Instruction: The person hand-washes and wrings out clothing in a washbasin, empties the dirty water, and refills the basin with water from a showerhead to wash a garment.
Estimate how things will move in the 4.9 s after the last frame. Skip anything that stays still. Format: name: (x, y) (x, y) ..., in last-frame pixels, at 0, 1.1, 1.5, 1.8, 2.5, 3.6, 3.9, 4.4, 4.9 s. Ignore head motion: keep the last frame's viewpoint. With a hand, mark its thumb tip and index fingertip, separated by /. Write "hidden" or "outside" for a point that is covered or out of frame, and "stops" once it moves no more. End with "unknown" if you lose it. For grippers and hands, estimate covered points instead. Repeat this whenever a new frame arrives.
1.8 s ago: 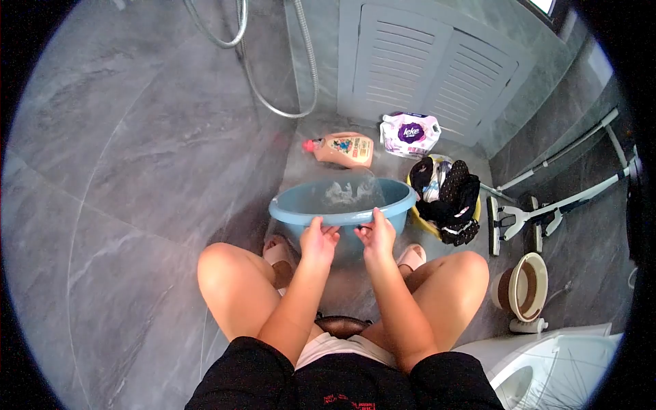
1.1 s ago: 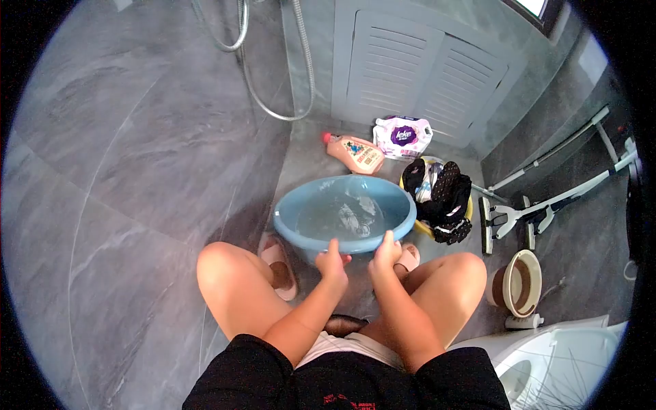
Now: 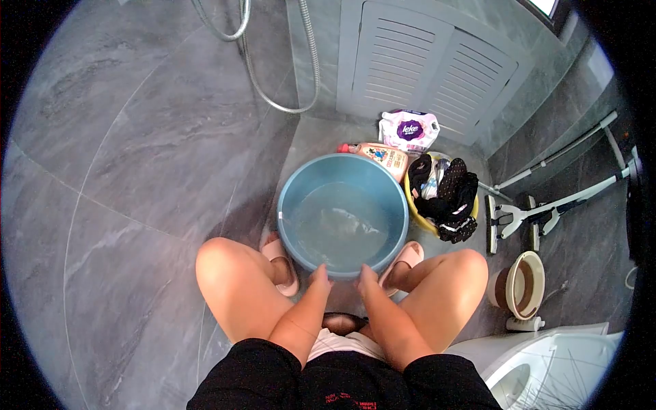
blue plastic washbasin: (343, 215) (337, 194) (339, 188) (346, 191) (387, 180) (357, 187) (344, 187) (323, 200) (320, 206)
left hand: (324, 263)/(324, 267) (309, 231)/(309, 233) (314, 246)/(321, 244) (318, 253)/(332, 252) (342, 249)/(352, 249) (340, 253)/(350, 252) stops
right hand: (362, 264)/(361, 267) (352, 222)/(355, 226) (332, 228)/(339, 228) (337, 232)/(345, 232) (339, 244)/(350, 248) (331, 261)/(344, 266) (326, 262)/(338, 265) (318, 268)/(331, 268) (316, 272)/(327, 272)

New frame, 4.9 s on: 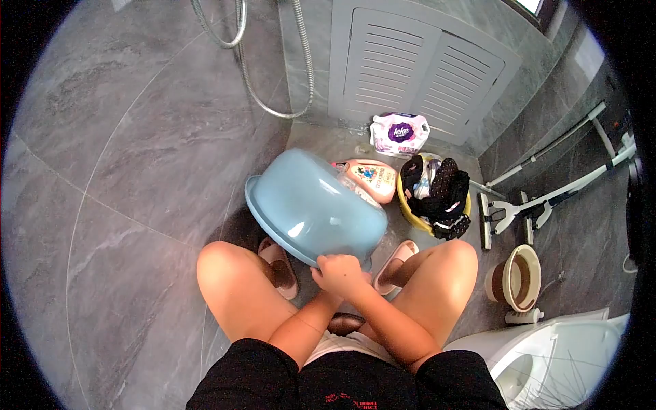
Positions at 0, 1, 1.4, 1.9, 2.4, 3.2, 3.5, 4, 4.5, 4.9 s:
blue plastic washbasin: (316, 208) (313, 213) (319, 195) (346, 198) (342, 224) (337, 216) stops
pink detergent bottle with red cap: (369, 178) (369, 178) (369, 178) (369, 178) (369, 178) (369, 178) (369, 178) (364, 127) (363, 116) (371, 79)
left hand: (339, 255)/(351, 253) (344, 255)/(356, 254) (352, 256)/(365, 254) (301, 248)/(295, 253) (288, 236)/(274, 240) (338, 154)/(326, 149) (334, 151)/(325, 148) (342, 168)/(336, 170) (333, 152)/(329, 157) (340, 97)/(332, 94)
right hand: (315, 269)/(327, 268) (316, 269)/(328, 267) (342, 238)/(352, 239) (393, 225)/(397, 221) (387, 255)/(388, 255) (383, 172)/(394, 169) (386, 150)/(395, 150) (383, 159)/(393, 162) (384, 141)/(392, 147) (394, 135)/(401, 140)

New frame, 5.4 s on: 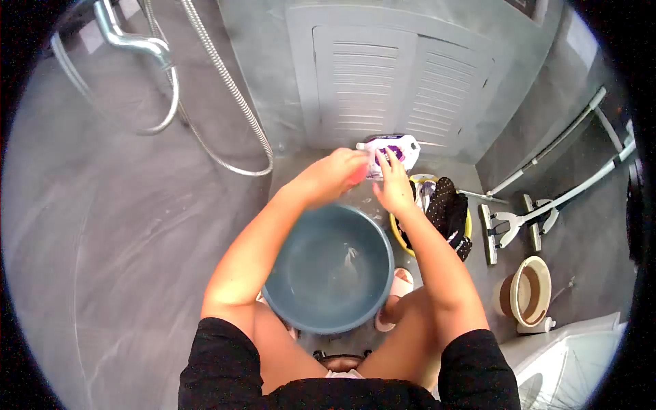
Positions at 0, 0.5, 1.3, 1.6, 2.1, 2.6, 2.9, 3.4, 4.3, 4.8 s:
blue plastic washbasin: (327, 269) (327, 269) (327, 269) (327, 269) (327, 269) (327, 269) (327, 269) (322, 255) (302, 257) (302, 257)
pink detergent bottle with red cap: (364, 172) (398, 220) (487, 300) (484, 306) (493, 307) (487, 306) stops
left hand: (352, 184)/(366, 162) (392, 236)/(404, 228) (504, 301)/(512, 292) (495, 306)/(504, 296) (511, 289)/(512, 274) (328, 189)/(325, 184) (287, 278)/(274, 284) (288, 287)/(275, 288) (239, 183)/(241, 159) unknown
right hand: (378, 184)/(381, 152) (408, 230)/(405, 204) (483, 315)/(495, 313) (479, 315)/(490, 319) (496, 288)/(515, 291) (368, 207)/(384, 189) (340, 289)/(365, 287) (359, 284)/(382, 288) (254, 171)/(258, 146) unknown

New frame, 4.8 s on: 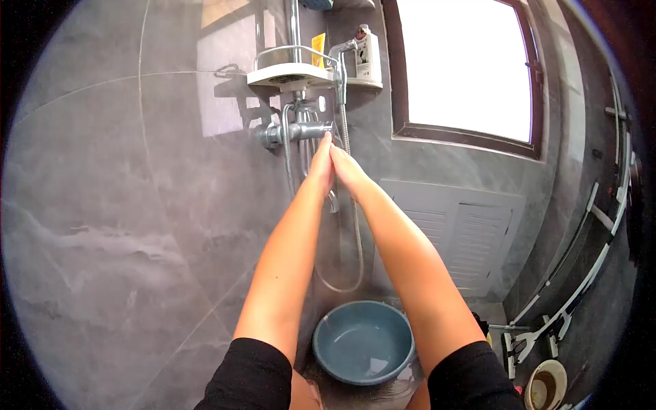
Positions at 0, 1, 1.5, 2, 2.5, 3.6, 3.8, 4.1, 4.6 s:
blue plastic washbasin: (364, 342) (364, 342) (365, 338) (369, 336) (369, 327) (371, 318) (371, 325) (358, 344) (368, 320)
left hand: (324, 133)/(338, 137) (341, 292)/(355, 293) (346, 370)/(345, 374) (346, 364)/(334, 361) (348, 372)/(340, 367) (355, 366)/(347, 361) (355, 368)/(349, 364) (339, 363)/(326, 361) (348, 361)/(336, 358)
right hand: (329, 146)/(326, 146) (374, 302)/(369, 300) (384, 370)/(382, 373) (375, 379)/(372, 380) (385, 368)/(395, 364) (393, 355)/(406, 349) (392, 354)/(406, 349) (378, 372)/(379, 374) (389, 360)/(398, 355)

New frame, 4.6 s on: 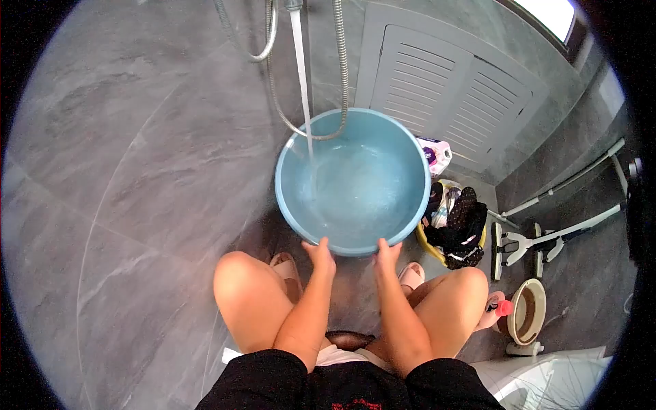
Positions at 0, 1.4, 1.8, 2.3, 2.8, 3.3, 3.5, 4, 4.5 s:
blue plastic washbasin: (353, 181) (368, 188) (336, 215) (350, 213) (354, 217) (341, 215) (336, 226) (348, 217) (347, 203)
left hand: (327, 239)/(311, 233) (339, 244)/(339, 245) (322, 237)/(305, 238) (327, 230)/(321, 235) (301, 231)/(306, 236) (312, 242)/(303, 243) (307, 266)/(299, 266) (319, 250)/(313, 249) (332, 237)/(321, 233)
right hand: (380, 239)/(390, 232) (383, 226)/(414, 210) (374, 247)/(380, 249) (387, 231)/(392, 233) (377, 248)/(384, 255) (360, 267)/(357, 268) (363, 272)/(369, 271) (378, 248)/(387, 250) (354, 267)/(348, 266)

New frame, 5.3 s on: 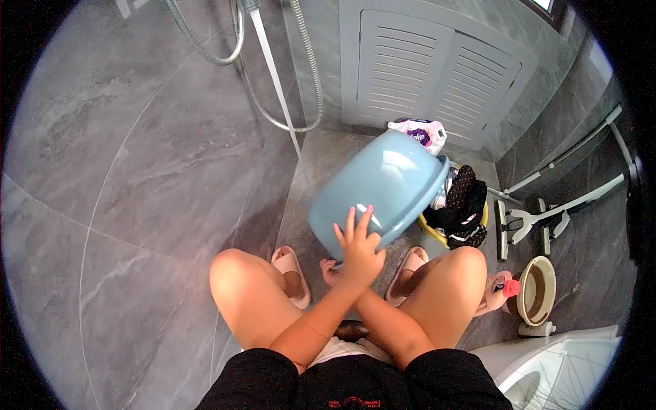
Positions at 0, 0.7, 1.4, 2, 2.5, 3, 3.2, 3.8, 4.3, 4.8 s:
blue plastic washbasin: (377, 193) (347, 185) (338, 198) stops
left hand: (379, 245)/(373, 247) (313, 221)/(307, 217) (313, 232)/(307, 231) outside outside outside outside (332, 208)/(328, 203) (303, 164)/(302, 165) (347, 162)/(341, 161)
right hand: (327, 265)/(328, 255) (371, 241)/(384, 243) (358, 242)/(374, 242) (346, 229)/(360, 217) (345, 232)/(358, 220) (350, 231)/(363, 221) (349, 231)/(362, 221) (368, 217)/(379, 209) (410, 163)/(417, 156) (450, 164)/(452, 167)

